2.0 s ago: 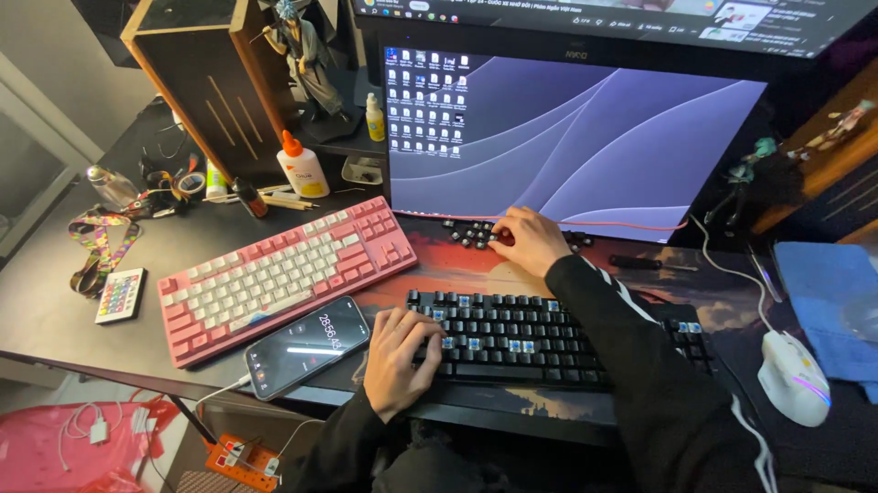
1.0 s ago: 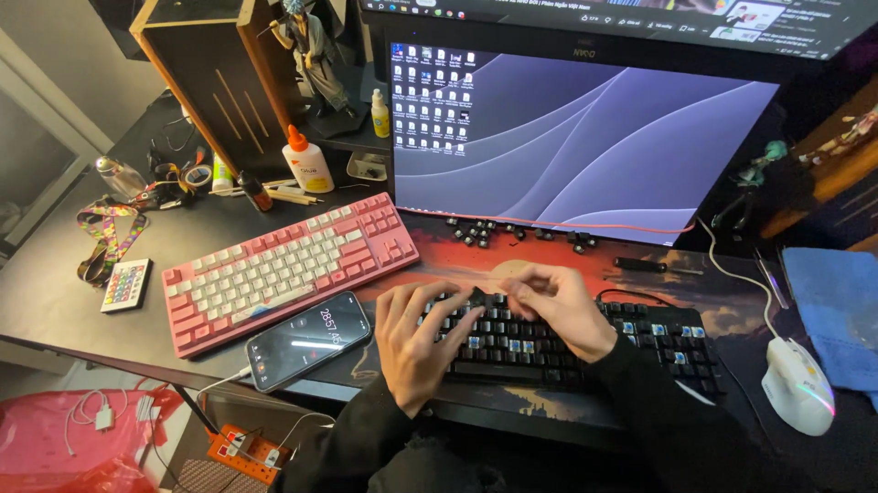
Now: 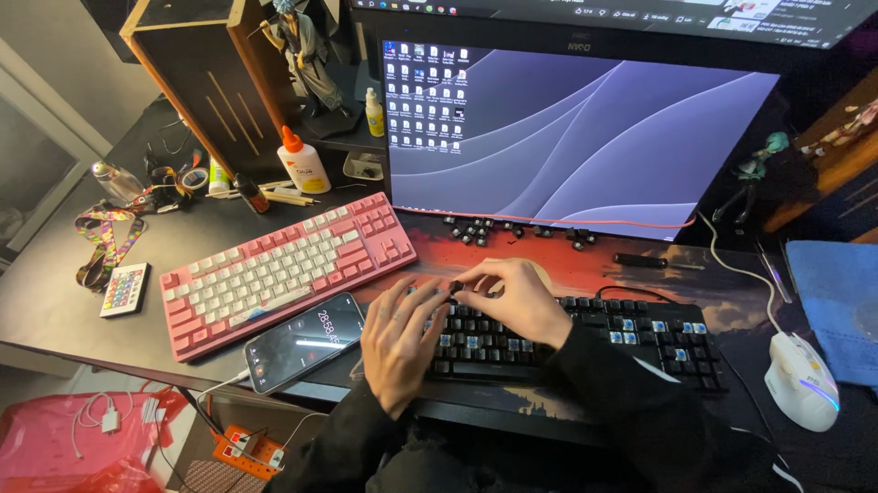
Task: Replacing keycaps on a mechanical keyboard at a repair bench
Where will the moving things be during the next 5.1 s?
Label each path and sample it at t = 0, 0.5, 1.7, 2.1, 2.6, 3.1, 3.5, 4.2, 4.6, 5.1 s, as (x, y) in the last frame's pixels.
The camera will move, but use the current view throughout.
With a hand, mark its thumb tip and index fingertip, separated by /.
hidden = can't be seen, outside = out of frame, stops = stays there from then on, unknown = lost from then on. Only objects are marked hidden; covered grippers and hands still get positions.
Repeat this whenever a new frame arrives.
black keycap: hidden hidden (449, 227) (467, 254) (448, 305) (425, 322) (425, 326) hidden hidden hidden
left hand: (443, 301)/(445, 293) (424, 330)/(405, 346) (432, 348)/(417, 313) (430, 348)/(417, 314) (421, 346)/(415, 314) (413, 345)/(419, 319) (414, 345)/(423, 320) (421, 347)/(427, 320) (405, 348)/(413, 316) (392, 352)/(406, 335)
right hand: (457, 298)/(455, 279) (461, 296)/(465, 289) (455, 223)/(442, 221) (473, 255)/(456, 249) (454, 313)/(443, 302) (429, 329)/(421, 317) (429, 332)/(430, 324) (459, 223)/(436, 210) (452, 226)/(444, 223) (440, 333)/(431, 306)

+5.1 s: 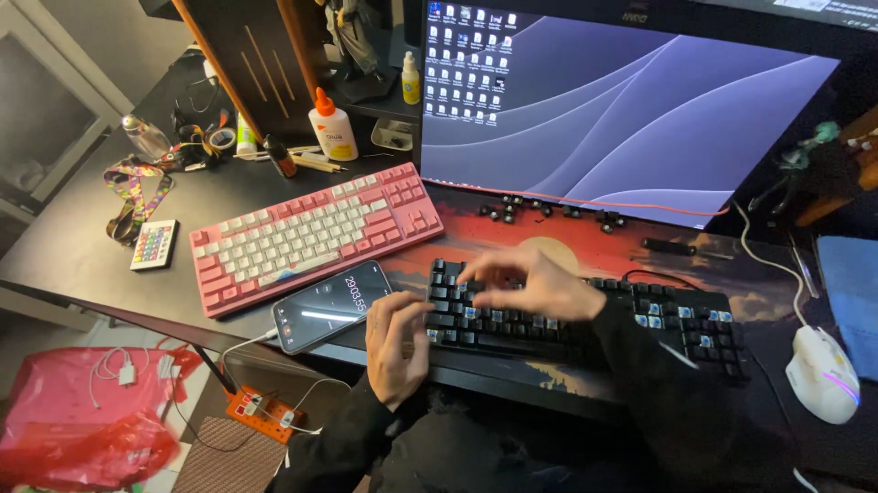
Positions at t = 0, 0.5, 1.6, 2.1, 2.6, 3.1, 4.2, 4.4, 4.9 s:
black keycap: (475, 286) (478, 328) (473, 317) hidden hidden hidden hidden hidden hidden
black keycap: hidden hidden hidden hidden (482, 200) (508, 243) (491, 311) stops
left hand: (417, 321)/(432, 305) (471, 331)/(481, 319) (441, 343)/(434, 325) (442, 341)/(432, 334) (444, 350)/(431, 334) outside/(472, 415) (411, 362)/(436, 361) (419, 330)/(437, 333) (473, 329)/(480, 302)
right hand: (469, 305)/(460, 278) (480, 335)/(462, 329) (485, 325)/(465, 318) (504, 243)/(499, 248) (481, 207)/(478, 192) (514, 249)/(499, 233) (496, 320)/(488, 306) (495, 325)/(487, 306) (495, 278)/(501, 280)

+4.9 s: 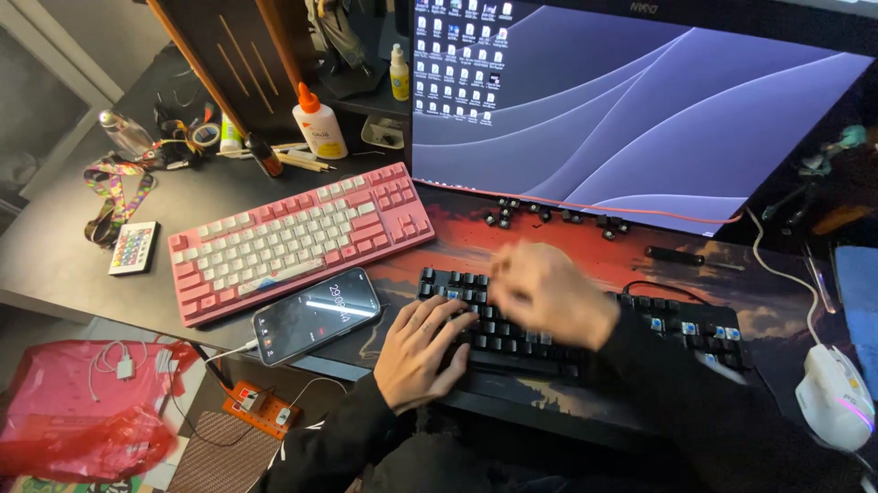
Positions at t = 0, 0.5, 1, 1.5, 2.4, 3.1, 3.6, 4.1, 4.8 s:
black keycap: hidden (508, 212) (493, 291) (471, 280) (454, 289) hidden hidden hidden hidden
black keycap: hidden hidden hidden hidden hidden (502, 218) (503, 229) (517, 258) (534, 332)
left hand: (467, 344)/(474, 316) (458, 338)/(462, 298) (466, 319)/(465, 295) (471, 304)/(469, 288) (441, 290)/(440, 285) (446, 321)/(457, 298) (451, 325)/(460, 298) (450, 323)/(459, 305) (451, 325)/(458, 308)
right hand: (491, 290)/(498, 292) (479, 221)/(470, 203) (497, 279)/(470, 270) (484, 283)/(465, 271) (459, 307)/(463, 302) (493, 225)/(507, 205) (508, 222)/(495, 226) (522, 263)/(508, 235) (537, 337)/(535, 325)

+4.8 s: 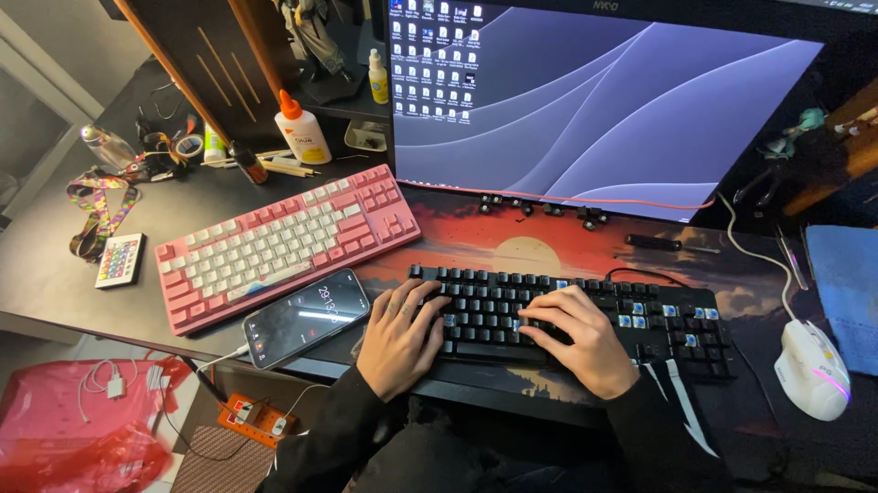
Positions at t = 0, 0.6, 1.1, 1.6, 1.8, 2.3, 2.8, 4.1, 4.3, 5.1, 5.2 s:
black keycap: hidden hidden hidden hidden hidden hidden hidden (484, 213) (507, 237) (696, 288) (711, 293)
right hand: (525, 325)/(523, 314) (518, 329)/(519, 321) (515, 335)/(514, 317) (517, 342)/(520, 325) (516, 295)/(517, 290) (468, 221)/(472, 211) (518, 274)/(507, 265) (484, 226)/(476, 212) (512, 256)/(500, 232) (694, 300)/(695, 288) (714, 306)/(708, 293)

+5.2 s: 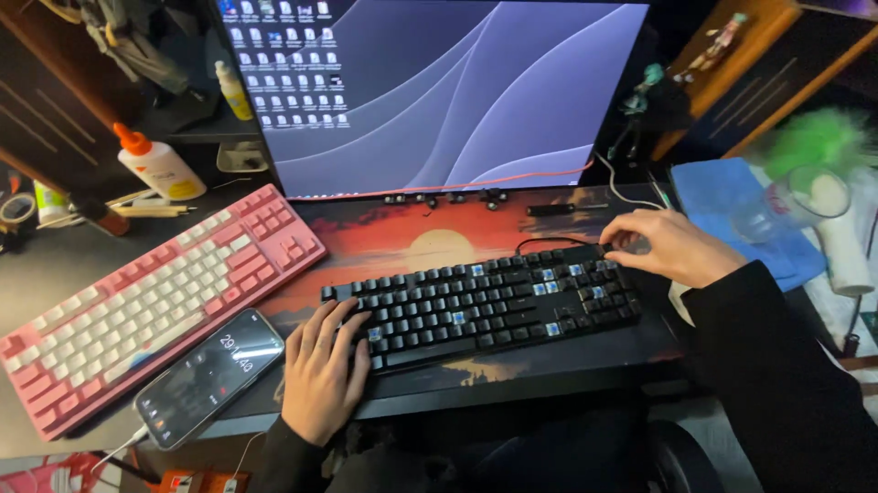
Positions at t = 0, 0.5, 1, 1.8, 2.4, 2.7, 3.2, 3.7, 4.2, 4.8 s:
black keycap: (605, 248) (614, 247) (600, 246) (622, 261) (610, 253) (609, 256) (607, 255) (611, 257) (611, 255) (604, 258)
right hand: (610, 259)/(603, 249) (619, 251)/(612, 254) (600, 255)/(581, 239) (639, 247)/(622, 261) (633, 248)/(613, 246) (622, 252)/(618, 257) (609, 264)/(606, 258) stops

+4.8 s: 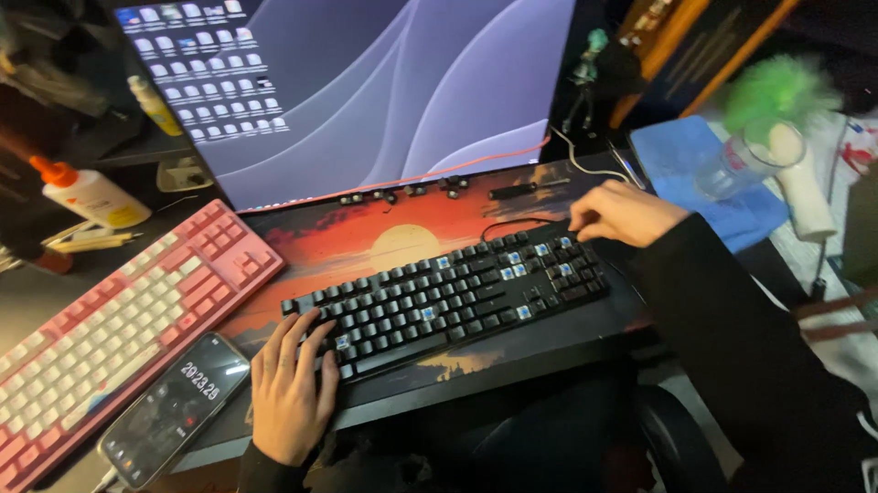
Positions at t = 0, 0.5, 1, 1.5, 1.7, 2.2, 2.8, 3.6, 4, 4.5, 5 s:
black keycap: hidden hidden hidden hidden hidden hidden (450, 200) (500, 261) (527, 302) (524, 311) hidden
right hand: (580, 239)/(578, 229) (581, 236)/(580, 232) (585, 236)/(581, 231) (581, 239)/(584, 233) (581, 243)/(584, 237) (476, 188)/(479, 173) (465, 191)/(455, 198) (508, 271)/(490, 255) (534, 310)/(522, 300) (524, 318)/(526, 313) (454, 209)/(461, 199)

